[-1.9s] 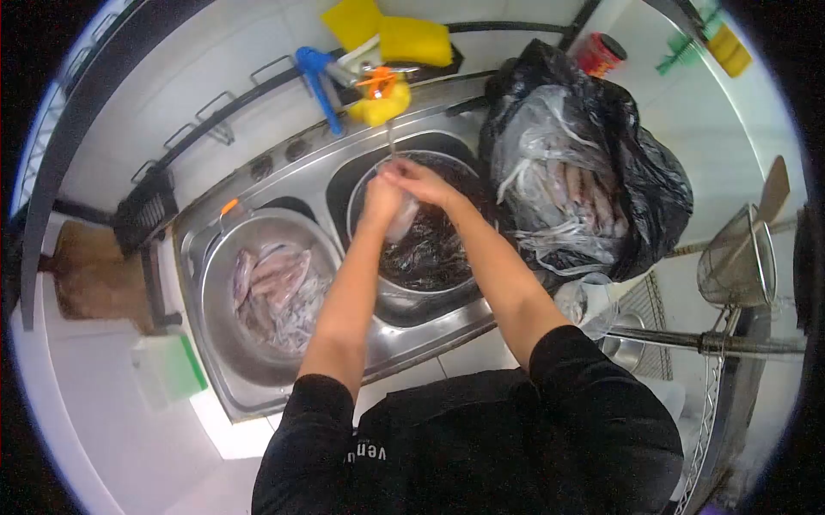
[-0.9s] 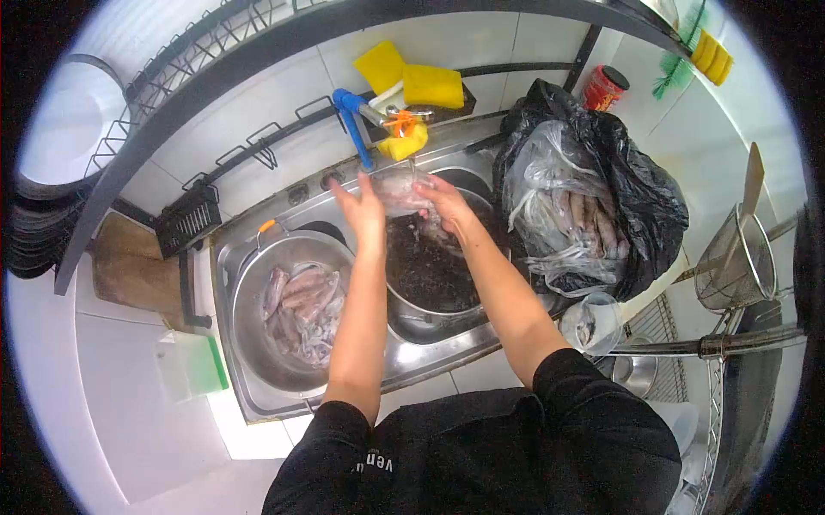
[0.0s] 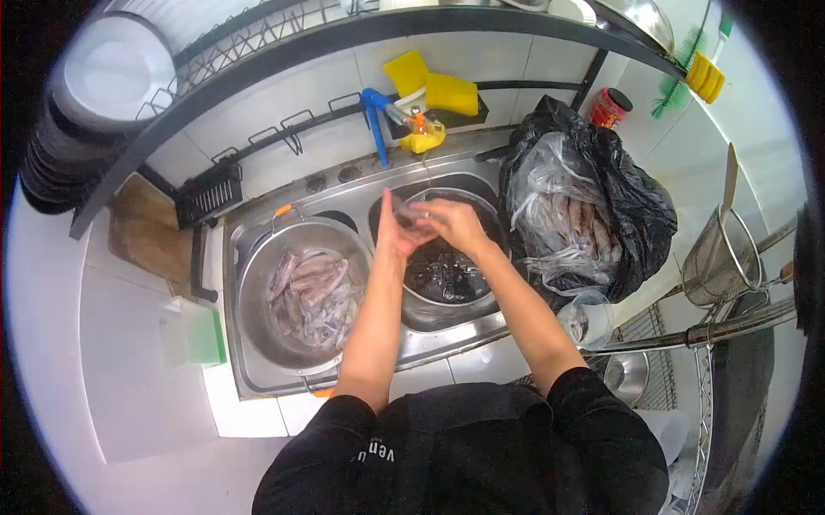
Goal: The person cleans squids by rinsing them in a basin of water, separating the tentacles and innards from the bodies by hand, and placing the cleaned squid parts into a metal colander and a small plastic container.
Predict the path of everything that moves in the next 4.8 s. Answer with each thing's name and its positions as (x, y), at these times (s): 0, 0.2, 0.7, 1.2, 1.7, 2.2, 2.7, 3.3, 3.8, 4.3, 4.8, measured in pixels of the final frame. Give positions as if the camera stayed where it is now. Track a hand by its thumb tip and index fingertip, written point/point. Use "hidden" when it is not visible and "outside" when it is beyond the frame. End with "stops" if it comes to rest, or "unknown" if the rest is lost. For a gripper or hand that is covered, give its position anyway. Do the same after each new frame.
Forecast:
pink squid body: (411, 215) (413, 227) (406, 223) (416, 232) (409, 247) (413, 242) (410, 243) (408, 235) (402, 233) stops
squid head with tentacles: hidden hidden hidden (447, 267) (449, 277) (450, 287) (447, 285) (437, 286) (432, 285) (424, 280) (420, 281)
left hand: (390, 192)/(410, 199) (387, 204)/(406, 206) (385, 218)/(394, 209) (377, 217)/(388, 216) (380, 234)/(386, 233) (379, 225)/(389, 225) (384, 227)/(394, 223) (374, 213)/(386, 212) (365, 208)/(377, 209) (365, 204)/(380, 207) (366, 211)/(376, 214)
right hand: (423, 223)/(417, 206) (421, 245)/(420, 221) (434, 246)/(431, 230) (439, 248)/(433, 246) (436, 264)/(429, 260) (434, 268)/(426, 260) (434, 271)/(415, 254) (412, 274)/(396, 245) (405, 271)/(392, 234) (394, 266)/(385, 237) (396, 262)/(390, 249)

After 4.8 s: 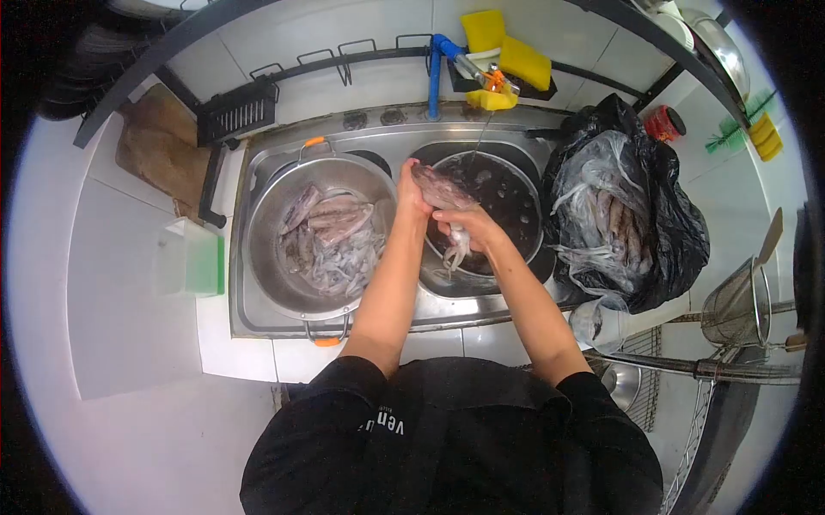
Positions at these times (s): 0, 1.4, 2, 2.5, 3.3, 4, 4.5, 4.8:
pink squid body: (442, 191) (439, 207) (439, 209) (442, 207) (423, 197) (336, 200) (347, 192) (347, 192)
squid head with tentacles: (458, 243) (471, 246) (465, 248) (471, 250) (492, 238) (505, 231) (487, 221) (495, 212)
left hand: (410, 158)/(420, 164) (429, 179)/(432, 184) (423, 182)/(428, 187) (424, 178)/(427, 182) (400, 169)/(404, 172) (322, 172)/(316, 185) (501, 226)/(494, 215) (493, 228)/(495, 203)
right hand: (438, 218)/(432, 202) (452, 220)/(455, 230) (449, 223)/(446, 226) (455, 222)/(450, 221) (478, 218)/(473, 219) (490, 195)/(482, 192) (513, 189)/(508, 185) (543, 205)/(545, 198)

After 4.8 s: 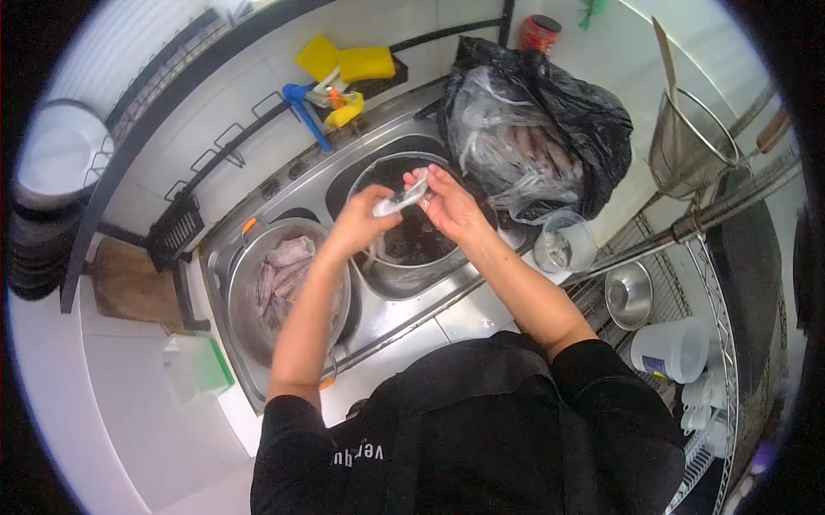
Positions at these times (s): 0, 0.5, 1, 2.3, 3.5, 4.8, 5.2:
squid head with tentacles: (393, 205) (561, 199) (566, 223) (561, 225) (562, 224) (563, 212) (561, 202)
left hand: (397, 219)/(390, 197) (560, 213)/(572, 182) (557, 231)/(575, 207) (554, 235)/(572, 213) (563, 238)/(576, 218) (568, 220)/(580, 200) (565, 208)/(576, 188)
right hand: (431, 174)/(431, 167) (584, 208)/(575, 201) (586, 235)/(581, 227) (573, 242)/(575, 235) (566, 245)/(570, 238) (580, 237)/(578, 232) (576, 236)/(572, 233)

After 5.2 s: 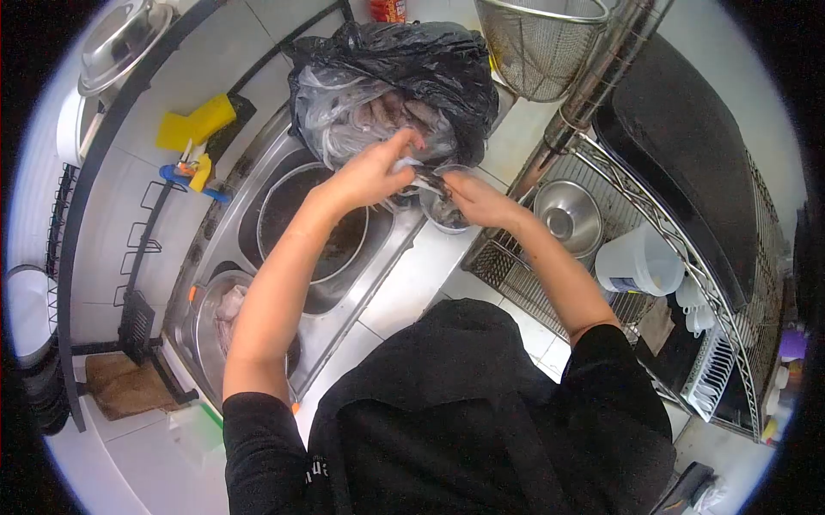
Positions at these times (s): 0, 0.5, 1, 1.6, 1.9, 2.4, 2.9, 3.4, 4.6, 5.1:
squid head with tentacles: (404, 169) (381, 172) (376, 172) (318, 172) (294, 199) (293, 223) (287, 225) hidden (274, 215) (251, 213)
dark squid innards: (432, 182) (423, 185) (421, 188) (442, 203) (444, 210) hidden hidden hidden hidden hidden
left hand: (410, 172)/(417, 145) (387, 175)/(392, 149) (378, 174)/(384, 145) (323, 156)/(327, 128) (292, 174)/(293, 153) (285, 207)/(282, 197) (280, 221)/(282, 219) (290, 227)/(294, 227) (253, 210)/(255, 209) (233, 206)/(242, 204)
right hand: (449, 192)/(446, 190) (448, 195)/(448, 192) (450, 198)/(449, 195) (450, 194)/(451, 192) (465, 196)/(470, 194) (327, 201)/(327, 198) (287, 210)/(287, 209) (316, 224)/(323, 217) (269, 220)/(278, 226) (270, 222)/(279, 226)

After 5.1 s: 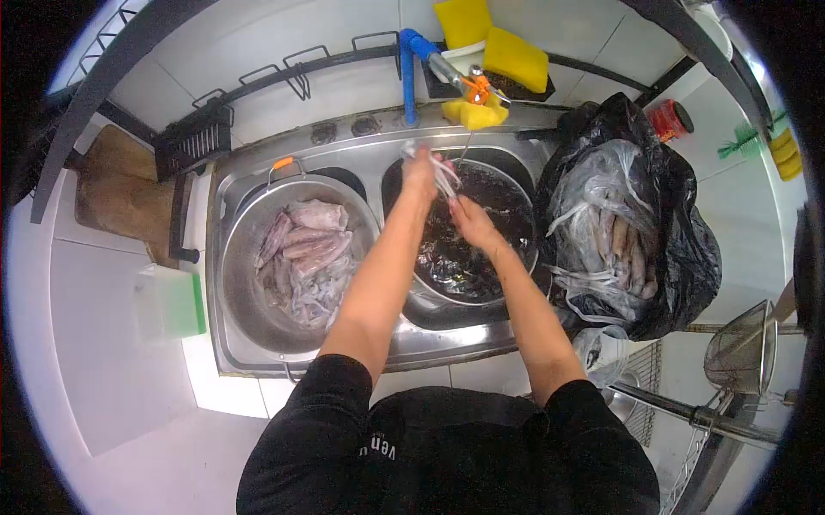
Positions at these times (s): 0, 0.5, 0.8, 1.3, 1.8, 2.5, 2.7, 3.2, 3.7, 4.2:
squid head with tentacles: (436, 170) (438, 185) (469, 191) (464, 169) (472, 158) (484, 141) (462, 157) (461, 172) (320, 313) hidden
left hand: (426, 143)/(432, 149) (427, 156)/(435, 163) (467, 187)/(477, 191) (439, 126)/(404, 112) (534, 95)/(522, 69) (480, 145)/(470, 131) (443, 142)/(437, 143) (451, 181)/(453, 180) (307, 308)/(316, 299) (439, 227)/(447, 217)
right hand: (451, 202)/(450, 211) (506, 237)/(509, 236) (474, 189)/(478, 176) (466, 155)/(458, 167) (449, 133)/(455, 121) (488, 142)/(469, 150) (456, 133)/(456, 134) (458, 153)/(450, 151) (475, 246)/(474, 241) (483, 267)/(487, 264)

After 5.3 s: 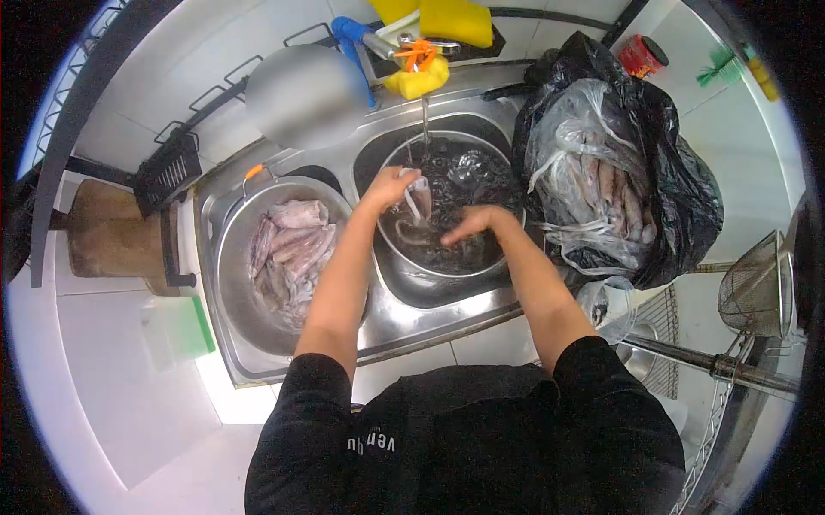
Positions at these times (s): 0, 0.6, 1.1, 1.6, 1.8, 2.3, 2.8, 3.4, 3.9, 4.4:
pale whole squid: (418, 200) (456, 221) (468, 220) (478, 219) (481, 226) (458, 206) (434, 185) (428, 198) (455, 236) (456, 242)
left hand: (418, 175)/(414, 183) (428, 185)/(424, 183) (453, 234)/(452, 230) (473, 239)/(456, 234) (464, 245)/(454, 232) (449, 252)/(452, 248) (418, 194)/(425, 187) (411, 180)/(400, 186) (441, 226)/(436, 228) (439, 234)/(435, 231)
right hand: (443, 224)/(446, 204) (475, 234)/(470, 215) (485, 245)/(488, 235) (485, 223)/(490, 208) (477, 229)/(476, 211) (435, 204)/(435, 194) (433, 188)/(431, 179) (477, 189)/(481, 187) (462, 235)/(462, 226) (475, 245)/(473, 234)

